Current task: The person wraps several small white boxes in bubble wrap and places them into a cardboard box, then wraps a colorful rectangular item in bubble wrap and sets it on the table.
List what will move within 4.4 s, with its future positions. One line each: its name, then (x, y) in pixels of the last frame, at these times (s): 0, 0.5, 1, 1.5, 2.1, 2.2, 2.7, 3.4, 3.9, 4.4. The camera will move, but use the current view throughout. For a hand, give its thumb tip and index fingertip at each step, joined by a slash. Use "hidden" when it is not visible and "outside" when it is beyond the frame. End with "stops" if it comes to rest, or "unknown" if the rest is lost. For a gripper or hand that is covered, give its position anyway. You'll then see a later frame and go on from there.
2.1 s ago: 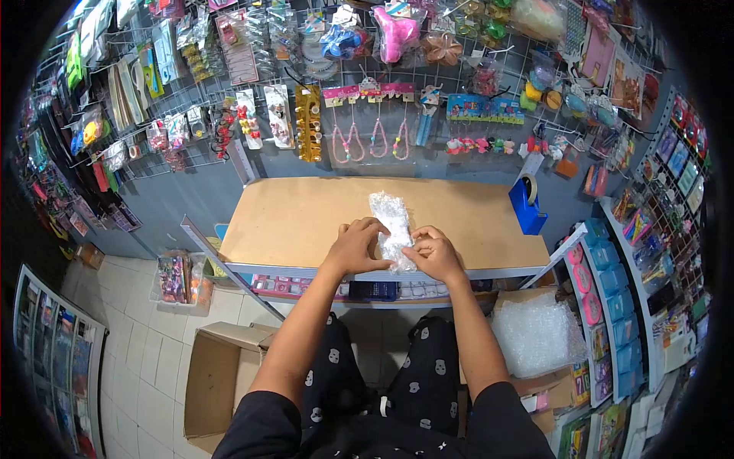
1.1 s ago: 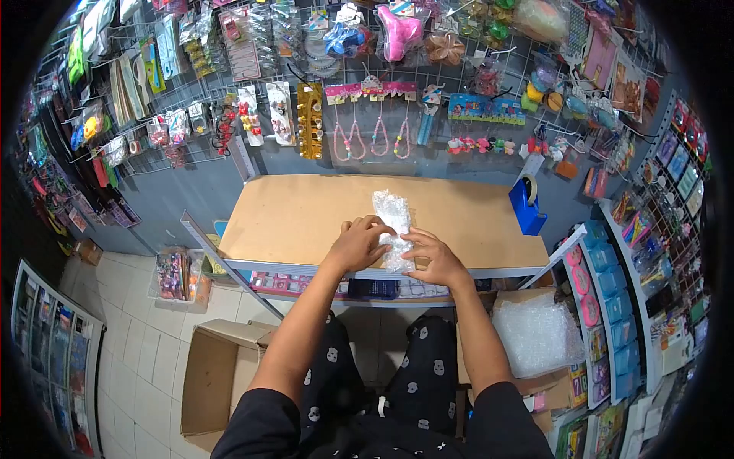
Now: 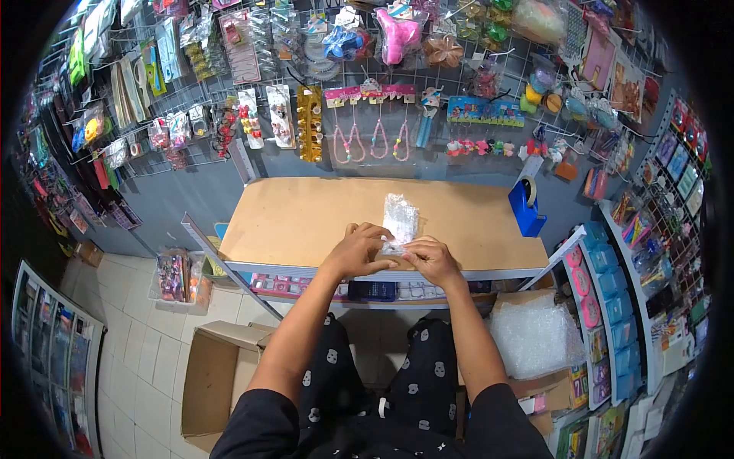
left hand: (392, 271)/(378, 257) (381, 257)/(388, 245) (378, 259)/(386, 254) (385, 248)/(384, 240) (390, 247)/(385, 241) (390, 246)/(384, 244) (391, 233)/(382, 248) (388, 231)/(385, 236) (385, 228)/(384, 231) (387, 229)/(382, 226)
right hand: (402, 256)/(404, 250) (401, 262)/(403, 246) (408, 259)/(408, 251) (405, 250)/(412, 249) (405, 243)/(412, 249) (405, 244)/(412, 250) (404, 232)/(408, 237) stops

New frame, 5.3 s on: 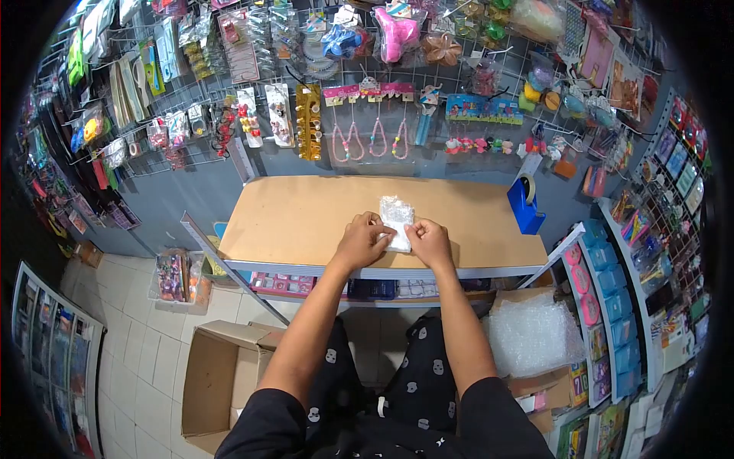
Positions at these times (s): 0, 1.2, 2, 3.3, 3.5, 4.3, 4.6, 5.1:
small white box in bubble wrap: (396, 226) (400, 239) (392, 250) (393, 247) stops
left hand: (389, 240)/(392, 234) (372, 243)/(378, 235) (370, 263)/(387, 241) (369, 270)/(389, 258) (369, 269)/(382, 259) (382, 246)/(380, 243) (382, 245)/(377, 245) (382, 241)/(377, 238)
right hand: (405, 228)/(413, 235) (439, 216)/(439, 220) (411, 244)/(400, 238) (406, 269)/(403, 261) (403, 266)/(408, 261) (403, 242)/(408, 243) (405, 239)/(408, 241) (405, 238)/(412, 233)

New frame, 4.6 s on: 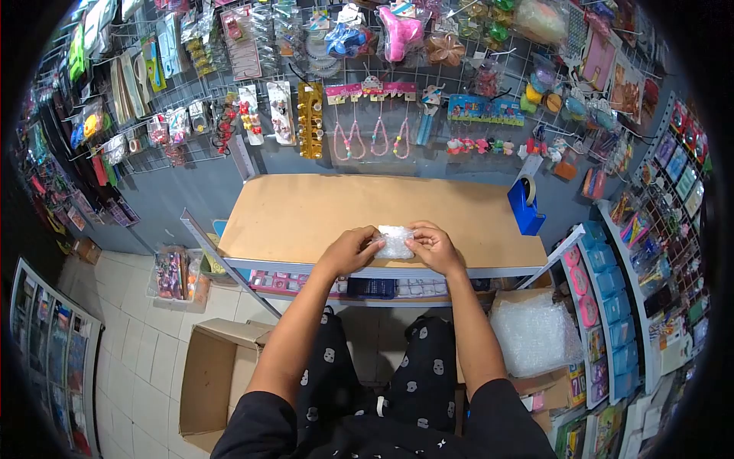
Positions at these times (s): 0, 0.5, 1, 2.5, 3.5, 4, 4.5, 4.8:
left hand: (383, 244)/(378, 244) (383, 240)/(378, 238) (383, 243)/(393, 232) (394, 273)/(395, 239) stops
right hand: (406, 239)/(409, 240) (406, 238)/(413, 233) (407, 238)/(407, 233) (541, 209)/(542, 210) (536, 208)/(534, 213) (537, 209)/(538, 214) (539, 218)/(541, 221) (540, 219)/(540, 224)

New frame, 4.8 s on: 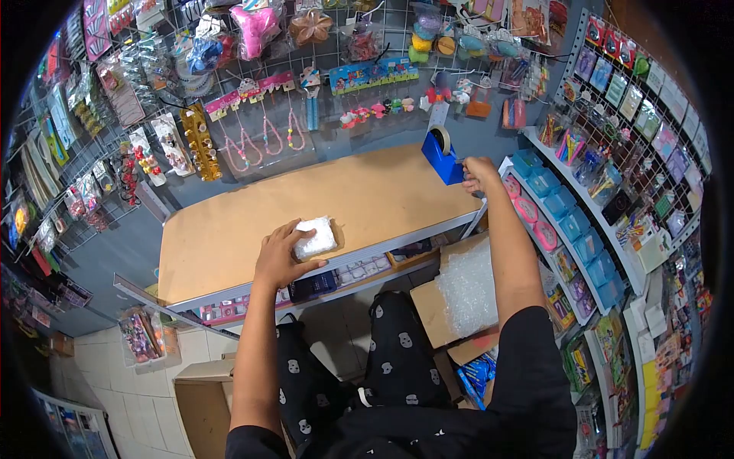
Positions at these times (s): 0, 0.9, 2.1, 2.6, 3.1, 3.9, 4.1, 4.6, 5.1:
left hand: (322, 267)/(312, 232) (322, 267)/(312, 232) (322, 266)/(312, 232) (322, 267)/(312, 232) (321, 267)/(312, 232) (311, 249)/(312, 233) (308, 246)/(310, 233) (305, 243)/(307, 233) (303, 241)/(305, 232)
right hand: (462, 164)/(464, 169) (461, 164)/(462, 169) (458, 163)/(457, 166) (459, 165)/(458, 169) (462, 166)/(462, 168) (402, 209)/(398, 204) (366, 227)/(360, 218) (328, 252)/(312, 230) (317, 239)/(303, 227)

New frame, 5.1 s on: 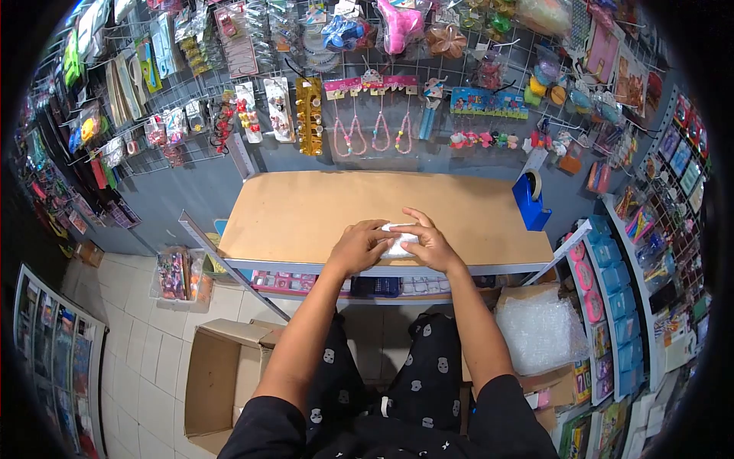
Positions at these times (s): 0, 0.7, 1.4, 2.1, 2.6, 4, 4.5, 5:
left hand: (389, 242)/(392, 234) (389, 231)/(386, 222) (392, 224)/(391, 226) (393, 243)/(392, 242) stops
right hand: (402, 244)/(393, 229) (399, 242)/(393, 215) (399, 245)/(394, 214) (398, 243)/(399, 218) (410, 228)/(409, 227) (412, 235)/(429, 210) (411, 226)/(413, 227) (401, 231)/(407, 226)

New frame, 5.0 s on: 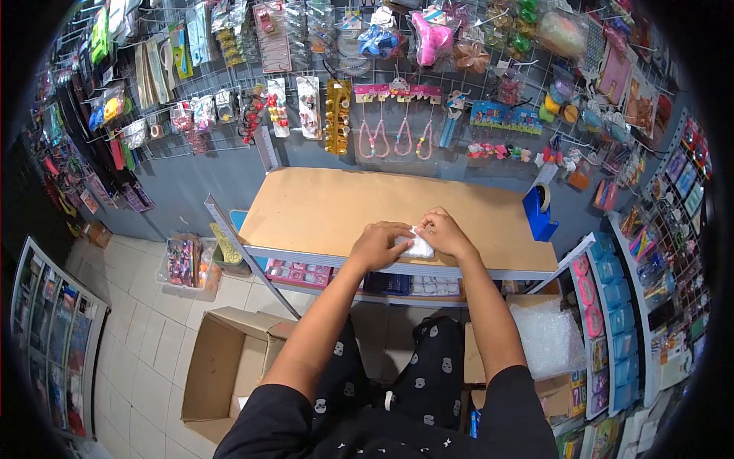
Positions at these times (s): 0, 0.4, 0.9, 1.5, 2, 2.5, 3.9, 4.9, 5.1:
left hand: (410, 244)/(411, 235) (409, 244)/(411, 236) (412, 248)/(409, 233) (403, 267)/(405, 246) (406, 232)/(395, 232) (416, 247)/(415, 218) (404, 249)/(410, 228) (408, 253)/(412, 236) (407, 264)/(405, 253)
right hand: (417, 232)/(423, 228) (417, 227)/(431, 213) (417, 261)/(423, 238) (420, 266)/(421, 252) (420, 229)/(422, 224) (417, 240)/(422, 217) (421, 249)/(425, 221) (423, 252)/(419, 236) (422, 265)/(417, 249)

